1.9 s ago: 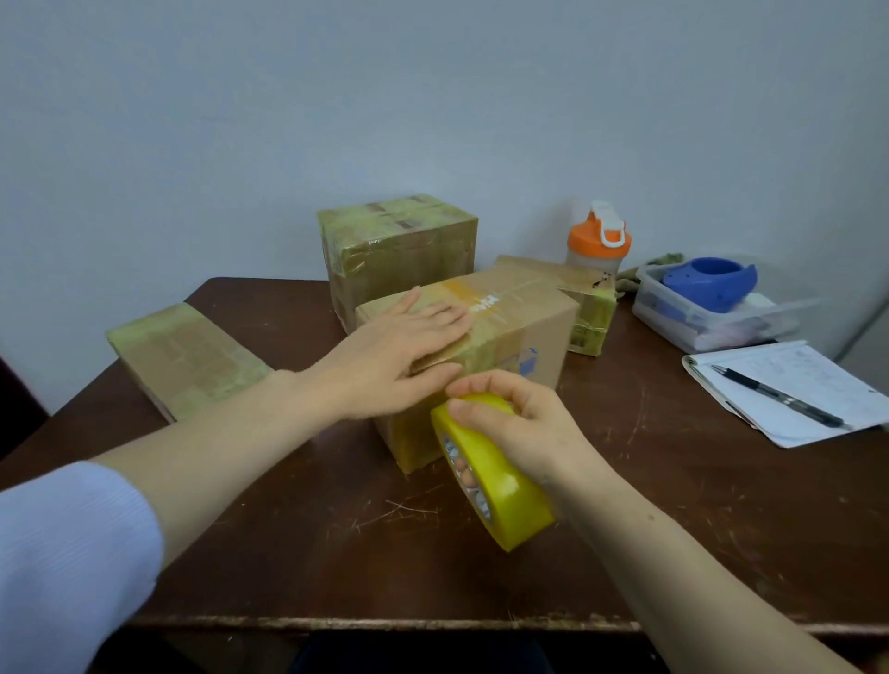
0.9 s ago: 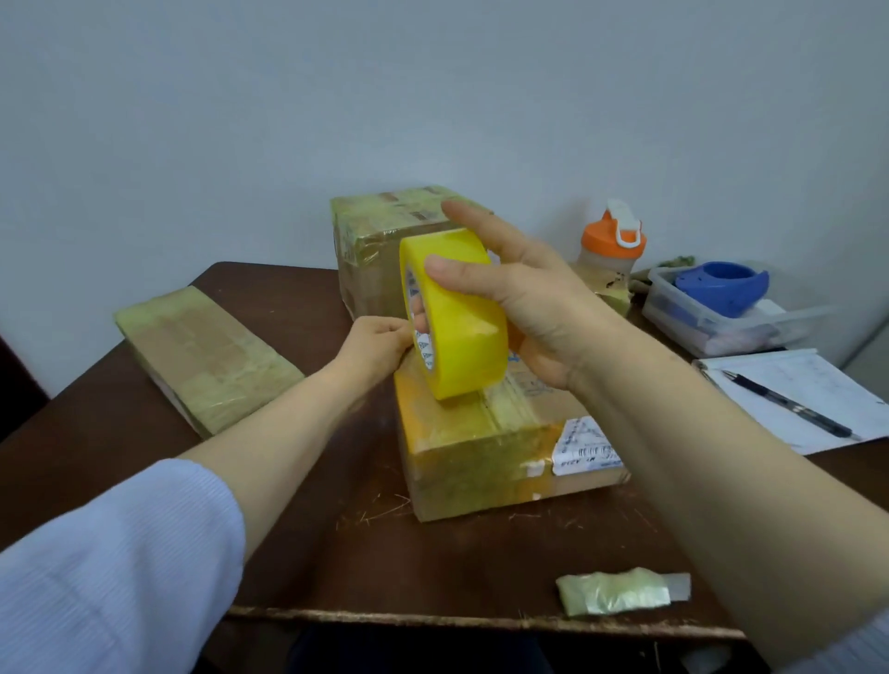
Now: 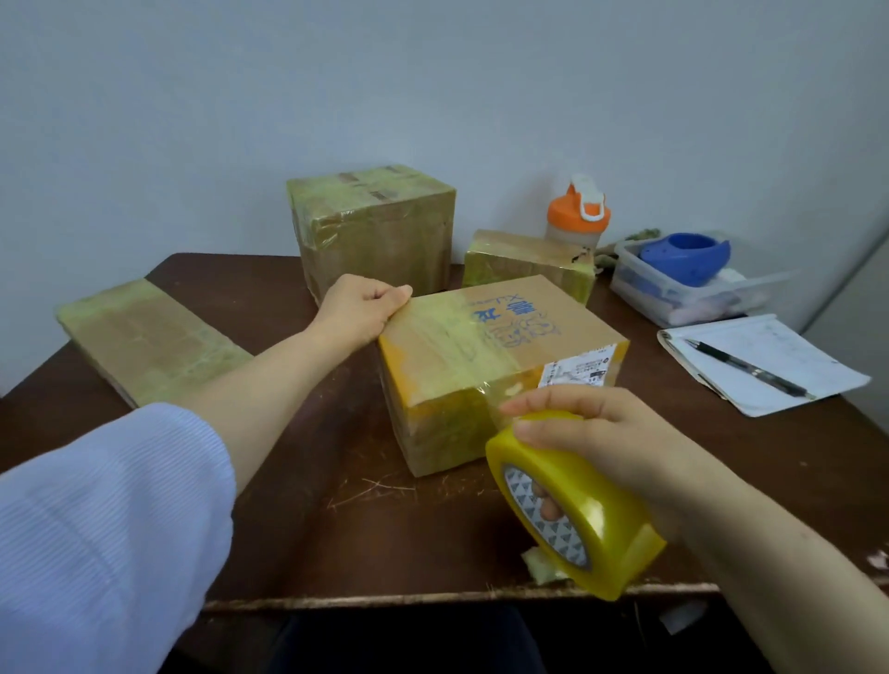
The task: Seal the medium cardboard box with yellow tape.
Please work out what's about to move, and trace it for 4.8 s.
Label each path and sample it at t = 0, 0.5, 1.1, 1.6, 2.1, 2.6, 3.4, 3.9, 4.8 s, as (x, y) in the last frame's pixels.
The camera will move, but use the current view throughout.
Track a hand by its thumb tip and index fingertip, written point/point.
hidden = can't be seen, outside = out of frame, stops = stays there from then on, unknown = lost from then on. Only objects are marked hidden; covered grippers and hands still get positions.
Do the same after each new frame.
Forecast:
medium cardboard box with blue print and white label: (493, 368) (463, 328) (454, 315) (454, 313) (419, 319) (462, 342) (488, 317) (480, 307) (473, 321)
yellow tape roll: (574, 503) (484, 434) (480, 426) (466, 413) (505, 289) (462, 248) (476, 433) (446, 410) (401, 409)
tape-wrapped cutter blade: (549, 564) (549, 564) (549, 564) (549, 564) (549, 564) (549, 564) (549, 564) (549, 564) (604, 330)
left hand: (409, 286)/(394, 319) (453, 284)/(417, 258) (432, 335)/(418, 284) (402, 331)/(402, 280) (410, 246)/(403, 279) (399, 244)/(398, 269) (494, 272)/(442, 240) (476, 308)/(443, 249) (448, 331)/(444, 250)
right hand: (506, 437)/(498, 422) (433, 363)/(429, 354) (422, 353)/(425, 350) (427, 351)/(436, 334) (515, 212)/(466, 232) (427, 160)/(461, 149) (433, 348)/(433, 353) (453, 353)/(442, 325) (576, 342)/(578, 323)

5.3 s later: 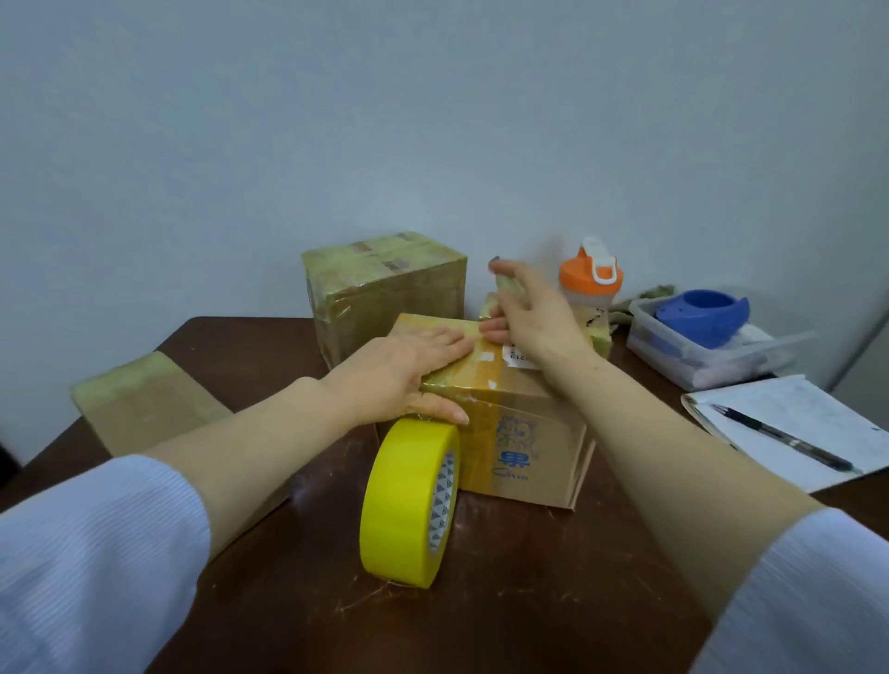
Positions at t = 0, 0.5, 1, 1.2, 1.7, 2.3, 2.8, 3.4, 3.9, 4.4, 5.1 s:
yellow tape roll: (410, 500) (410, 500) (411, 509) (414, 510) (407, 548) (414, 539) (416, 536) (415, 534) (399, 558) (402, 547) (424, 554)
tape-wrapped cutter blade: (510, 286) (454, 299) (439, 320) (439, 321) (450, 293) (477, 409) (529, 524) stops
left hand: (465, 417)/(473, 330) (465, 421)/(457, 343) (436, 418)/(383, 420) (440, 420)/(434, 434) (435, 432)/(438, 456) (438, 436)/(435, 460) (441, 430)/(437, 463) (443, 430)/(441, 456) (432, 448)/(427, 459) (435, 434)/(432, 445) (449, 443)/(440, 449)
right hand: (505, 289)/(485, 268) (451, 319)/(442, 317) (406, 333)/(441, 344) (427, 332)/(445, 344) (458, 317)/(440, 300) (462, 393)/(474, 383) (509, 505)/(498, 477) (431, 394)/(422, 341) (418, 391)/(413, 338) (448, 401)/(418, 347) (456, 421)/(459, 396)

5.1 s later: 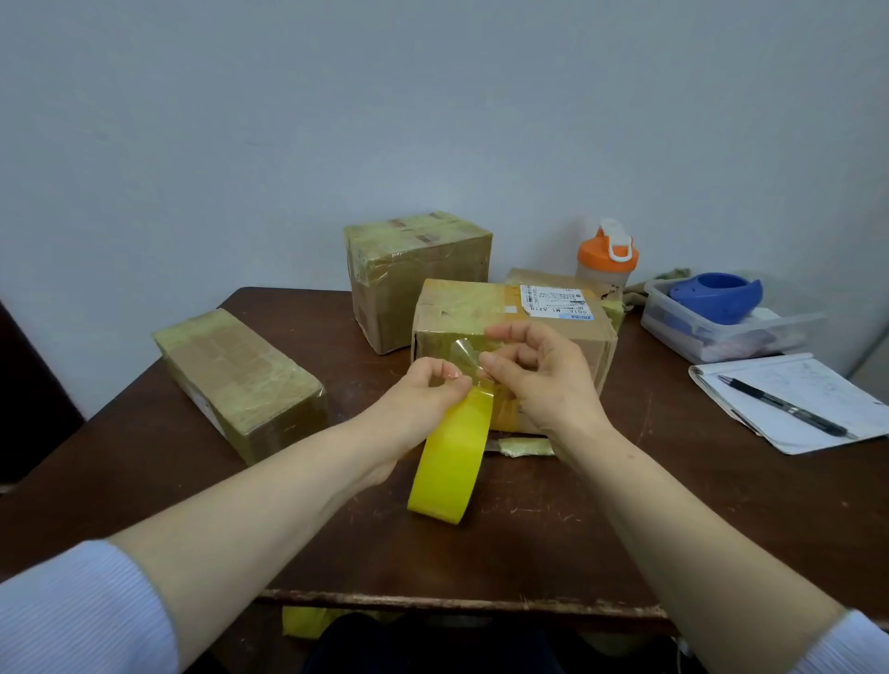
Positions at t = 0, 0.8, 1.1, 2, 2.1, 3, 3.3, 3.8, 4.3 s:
yellow tape roll: (451, 452) (451, 435) (462, 432) (454, 449) (453, 450) (463, 443) (478, 450) (561, 455) (755, 447)
left hand: (473, 375)/(465, 380) (435, 328)/(446, 347) (458, 391)/(464, 338) (459, 357)/(462, 366) (460, 359)/(463, 369) (496, 413)/(458, 371) (508, 432)/(449, 377) (566, 444)/(511, 364) (575, 316)/(568, 292)
right hand: (479, 357)/(483, 334) (479, 361)/(472, 352) (484, 366)/(481, 342) (472, 375)/(472, 358) (472, 372)/(470, 360) (478, 358)/(486, 368) (507, 356)/(519, 395) (577, 366)/(576, 395) (662, 412)/(691, 380)

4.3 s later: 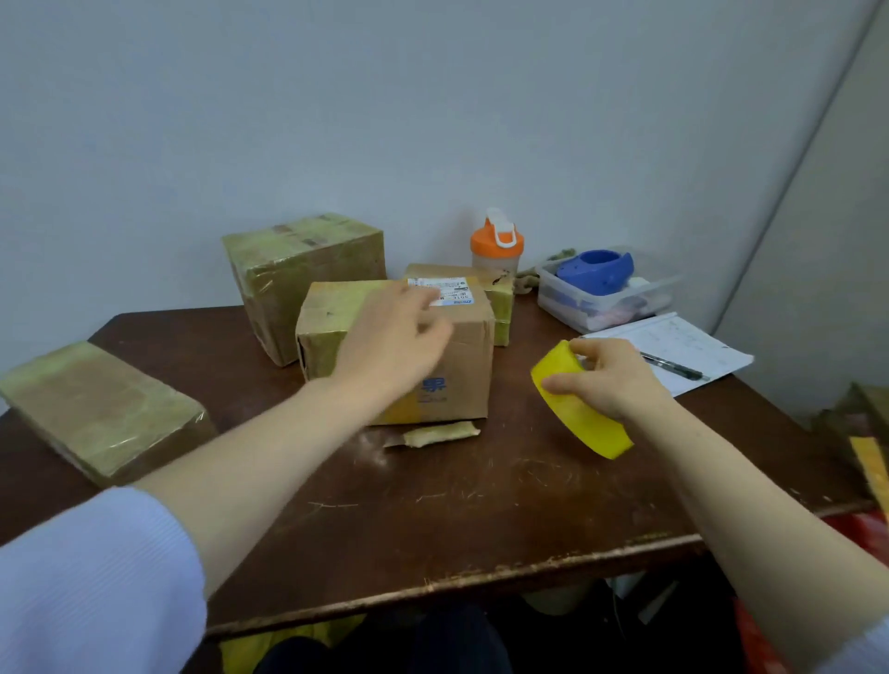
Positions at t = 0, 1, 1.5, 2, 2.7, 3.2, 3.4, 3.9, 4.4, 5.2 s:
medium cardboard box with blue print and white label: (397, 350) (397, 351) (395, 349) (399, 313) (381, 356) (384, 356) (380, 354) (392, 350) (378, 347) (385, 356)
yellow tape roll: (581, 400) (557, 389) stops
left hand: (445, 303)/(441, 281) (399, 287)/(384, 263) (371, 298)/(352, 272) (346, 308)/(285, 246) (392, 319)/(375, 295) (389, 305)/(367, 281) (385, 334)/(370, 304) (342, 340)/(322, 322) (312, 340)/(265, 284) (319, 275)/(308, 291)
right hand: (541, 382)/(566, 349) (409, 289)/(419, 270) (410, 288)/(419, 269) (446, 299)/(470, 258) (405, 317)/(412, 297) (406, 321)/(411, 301) (405, 321)/(411, 301) (438, 322)/(459, 311) (453, 307)/(478, 257) (422, 305)/(419, 299)

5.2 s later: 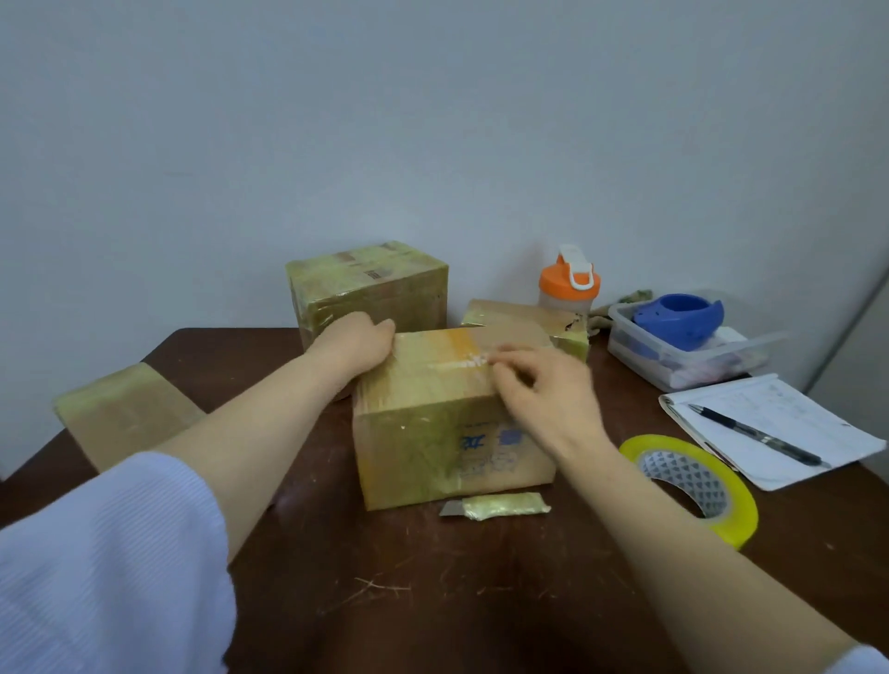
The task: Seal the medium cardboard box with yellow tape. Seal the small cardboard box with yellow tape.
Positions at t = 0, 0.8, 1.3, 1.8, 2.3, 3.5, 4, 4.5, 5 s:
medium cardboard box with blue print and white label: (451, 414) (441, 420) (441, 421) (373, 289) (141, 273) (205, 302) (253, 338) (206, 339) (206, 339)
large taped cardboard box: (369, 295) (369, 295) (369, 295) (369, 295) (369, 295) (372, 312) (341, 333) (321, 319) (321, 319)
small cardboard box with torn corner: (528, 325) (528, 325) (528, 325) (528, 325) (528, 325) (528, 325) (528, 325) (528, 325) (502, 320)
left hand: (385, 315)/(369, 328) (393, 359)/(372, 317) (393, 360)/(343, 325) (268, 263)/(231, 227) (73, 246)/(10, 314) (189, 272)/(171, 331) (241, 300)/(239, 310) (272, 286)/(251, 253) (432, 323)/(421, 302)
right hand: (499, 362)/(494, 352) (519, 356)/(532, 360) (515, 375)/(518, 382) (477, 266)/(477, 279) (277, 333)/(293, 310) (323, 318)/(343, 289) (347, 342)/(350, 292) (374, 324)/(406, 275) (499, 330)/(491, 326)

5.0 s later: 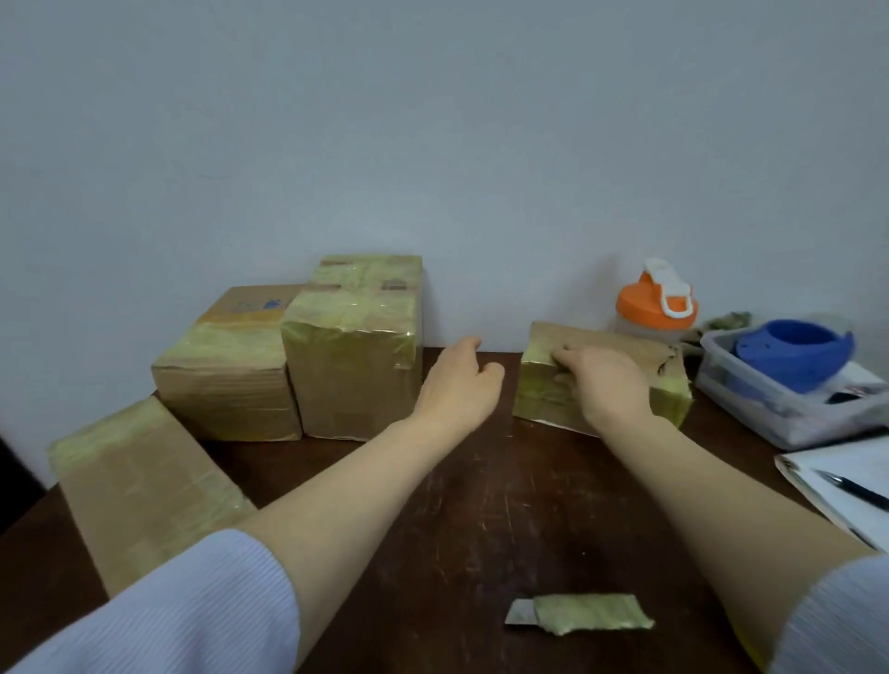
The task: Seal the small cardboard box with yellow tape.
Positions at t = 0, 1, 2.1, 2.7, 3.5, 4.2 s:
tape-wrapped cutter blade: (582, 613) (582, 613) (606, 554) (630, 586) (692, 667) (692, 667)
small cardboard box with torn corner: (601, 379) (627, 405) outside outside outside outside
left hand: (490, 360)/(476, 330) (569, 377)/(551, 368) (418, 640)/(377, 448) outside/(467, 485) outside/(568, 540) outside/(570, 526)
right hand: (570, 366)/(558, 359) (684, 372)/(671, 389) (618, 572)/(635, 541) (551, 629)/(566, 501) (576, 584)/(537, 553) (581, 597)/(558, 525)

